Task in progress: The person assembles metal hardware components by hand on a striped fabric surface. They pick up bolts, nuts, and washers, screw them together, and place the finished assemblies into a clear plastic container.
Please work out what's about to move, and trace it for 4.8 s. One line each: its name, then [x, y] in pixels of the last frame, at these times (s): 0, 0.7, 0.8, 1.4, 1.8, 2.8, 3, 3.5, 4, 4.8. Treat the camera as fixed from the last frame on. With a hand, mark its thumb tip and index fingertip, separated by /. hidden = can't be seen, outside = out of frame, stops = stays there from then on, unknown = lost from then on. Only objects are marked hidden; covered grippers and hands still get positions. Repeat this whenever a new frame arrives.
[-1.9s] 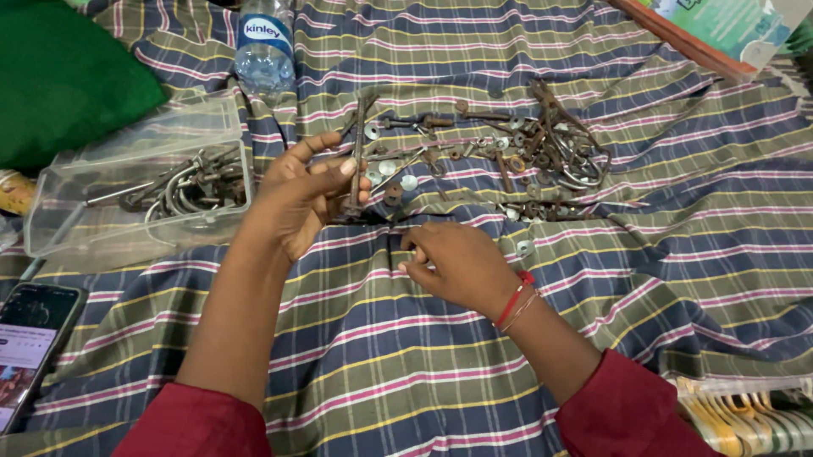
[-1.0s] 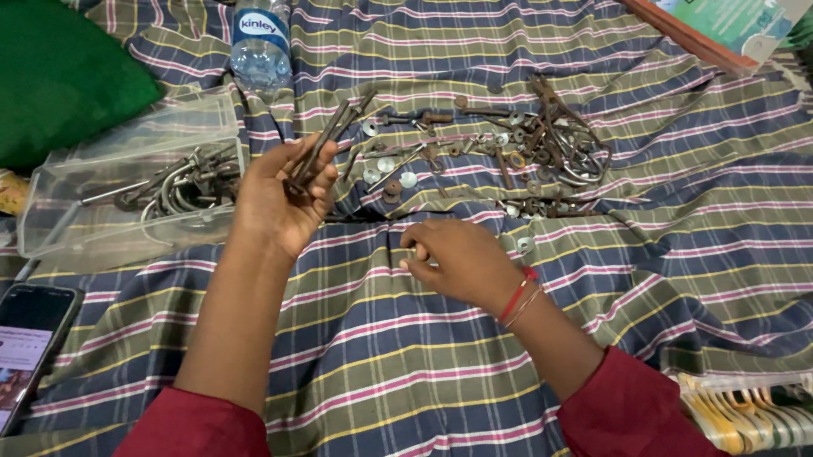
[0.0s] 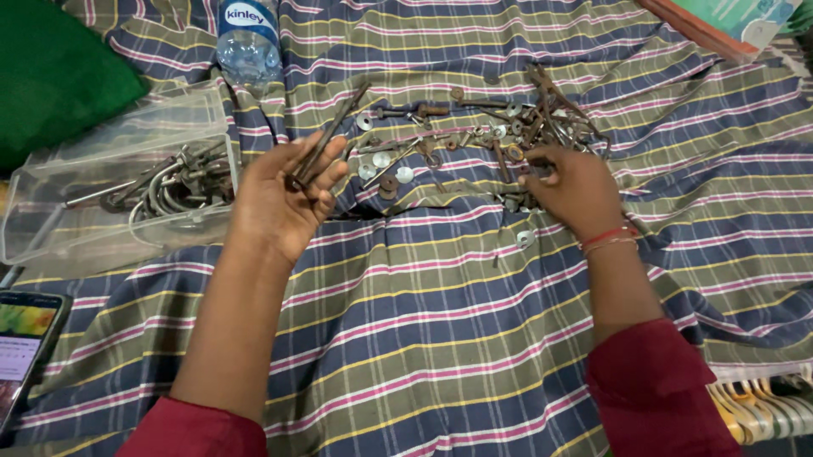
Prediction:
long rusty bolt: [320, 143] [412, 177] [413, 181] [416, 190] [414, 192] [416, 192] [415, 193] [417, 204] [417, 199] [436, 225]
dark brown nut: [536, 171] [467, 164] [471, 168] [477, 179] [471, 186] [473, 191] [470, 189] [469, 201] [469, 194] [424, 222]
left hand: [297, 144]/[322, 138] [404, 186]/[406, 179] [409, 191]/[410, 186] [413, 196]/[414, 192] [417, 201]/[416, 194] [415, 201]/[414, 192] [415, 203]/[414, 194] [425, 214]/[423, 205] [415, 206]/[414, 195] [387, 158]/[435, 180]
right hand: [527, 179]/[530, 157] [477, 171]/[469, 159] [483, 167]/[474, 153] [461, 191]/[475, 165] [460, 196]/[468, 171] [460, 201]/[469, 177] [455, 204]/[465, 178] [459, 198]/[467, 203] [462, 212]/[468, 177] [426, 236]/[432, 210]

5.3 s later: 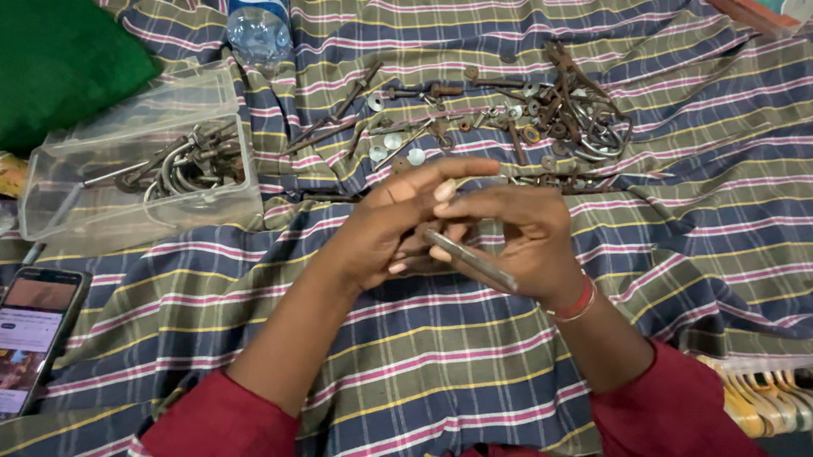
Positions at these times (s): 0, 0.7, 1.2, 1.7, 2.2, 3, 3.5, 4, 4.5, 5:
long rusty bolt: [460, 253] [465, 265] [383, 145] [392, 147] [402, 140] [405, 139] [444, 177] [448, 182] [442, 178] [426, 157]
dark brown nut: [443, 230] [451, 255] [500, 251] [505, 255] [509, 260] [497, 271] [479, 215] [464, 214] [459, 202] [470, 188]
left hand: [445, 184]/[489, 167] [438, 174]/[502, 176] [345, 124]/[368, 120] [355, 126]/[376, 126] [359, 127]/[376, 137] [358, 124]/[377, 138] [443, 204]/[432, 175] [445, 213]/[439, 177] [442, 203]/[433, 176] [418, 165]/[409, 160]
right hand: [440, 248]/[441, 204] [444, 272]/[459, 240] [482, 257]/[507, 233] [489, 263]/[507, 229] [500, 279]/[507, 233] [478, 296]/[509, 258] [468, 227]/[483, 200] [453, 225]/[465, 198] [456, 213]/[451, 184] [472, 199]/[454, 170]

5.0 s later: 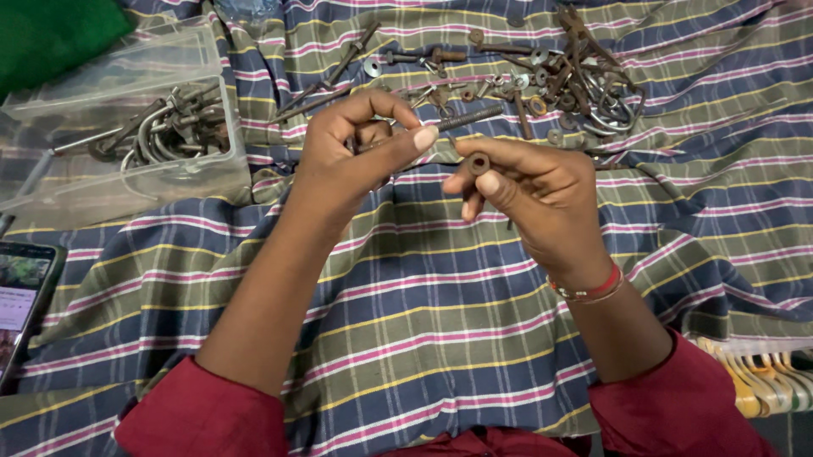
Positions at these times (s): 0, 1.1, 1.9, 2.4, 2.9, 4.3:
long rusty bolt: [432, 128] [425, 149] [426, 152] [432, 154] [445, 169] [443, 187]
dark brown nut: [479, 164] [514, 135] [504, 149] [504, 151] [478, 172] hidden
left hand: [423, 137]/[413, 131] [318, 73]/[400, 131] [345, 77]/[406, 131] [367, 88]/[411, 125] [394, 100]/[430, 125] [404, 110]/[420, 106]
right hand: [482, 176]/[463, 144] [509, 147]/[507, 128] [495, 162]/[504, 131] [495, 164]/[503, 139] [472, 183]/[481, 156] [453, 176]/[452, 136]

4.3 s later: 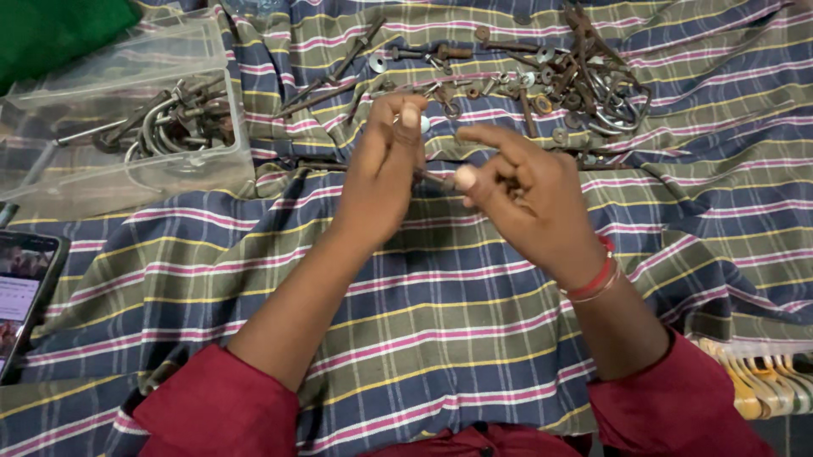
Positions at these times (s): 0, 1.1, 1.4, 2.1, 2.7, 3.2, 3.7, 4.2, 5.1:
long rusty bolt: [448, 185] [500, 147] [407, 135] [405, 109] [405, 104] [431, 116] [439, 129] [441, 136] [450, 138]
reddish rusty nut: [474, 93] [474, 93] [474, 93] [474, 93] [467, 103] [491, 98] [519, 108] [512, 118] [534, 120]
left hand: [410, 108]/[426, 104] [463, 162]/[480, 157] [373, 125]/[396, 128] [376, 121]/[360, 162] [372, 117]/[358, 157] [399, 121]/[370, 164] [388, 106]/[367, 170] [390, 101]/[365, 170] [370, 88]/[363, 176]
right hand: [459, 174]/[458, 134] [547, 104]/[534, 112] [581, 85]/[560, 93] [473, 92]/[470, 83] [465, 109]/[472, 101] [491, 113]/[491, 97] [514, 111]/[513, 81] [510, 108]/[501, 94] [501, 134]/[504, 99]

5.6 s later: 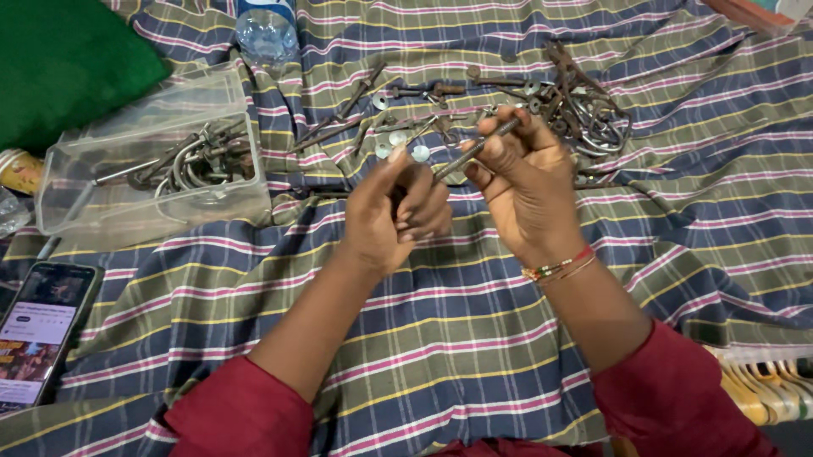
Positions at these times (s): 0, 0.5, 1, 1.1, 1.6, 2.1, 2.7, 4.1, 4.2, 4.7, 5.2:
long rusty bolt: [460, 161] [464, 161] [465, 166] [464, 163] [464, 167] [467, 155] [468, 176] [473, 175] stops
reddish rusty nut: [509, 127] [511, 125] [511, 137] [509, 130] [509, 135] [516, 125] [515, 161] [524, 154] [522, 156] [516, 159] [512, 156]
right hand: [492, 142]/[503, 110] [500, 146]/[510, 108] [497, 147]/[512, 114] [496, 144]/[509, 116] [501, 152]/[512, 107] [496, 181]/[521, 111] [495, 175]/[513, 146] [502, 176]/[521, 143] [502, 179]/[523, 148] [500, 173]/[519, 153] [495, 171]/[502, 158]

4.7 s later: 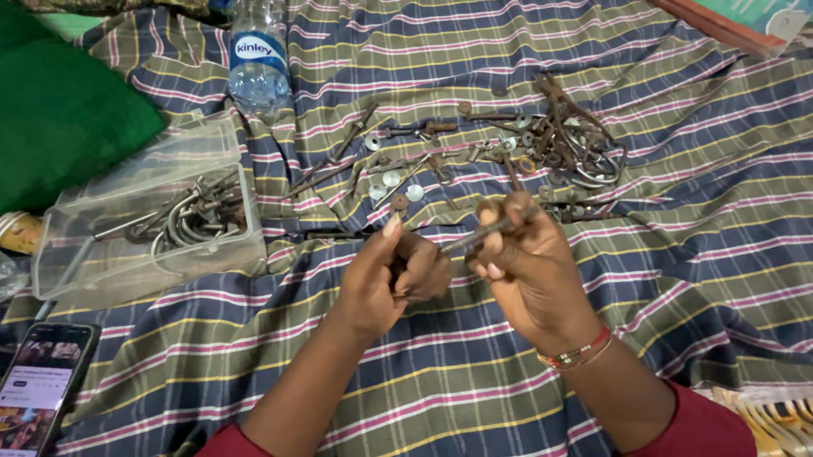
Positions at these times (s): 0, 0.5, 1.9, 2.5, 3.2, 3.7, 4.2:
long rusty bolt: [466, 241] [466, 237] [458, 233] [455, 241] [447, 236] [439, 237] [436, 239]
reddish rusty nut: [511, 221] [507, 214] [493, 215] [487, 232] [474, 234] [463, 235] [461, 238]
left hand: [391, 219]/[393, 287] [390, 215]/[395, 285] [378, 206]/[387, 279] [383, 213]/[382, 282] [364, 191]/[411, 249] [397, 202]/[419, 204] [398, 206]/[419, 214]
right hand: [494, 237]/[513, 214] [490, 231]/[497, 216] [491, 233]/[501, 185] [476, 241]/[497, 220] [466, 248]/[484, 228] [461, 240]/[470, 228] [455, 257]/[469, 232]

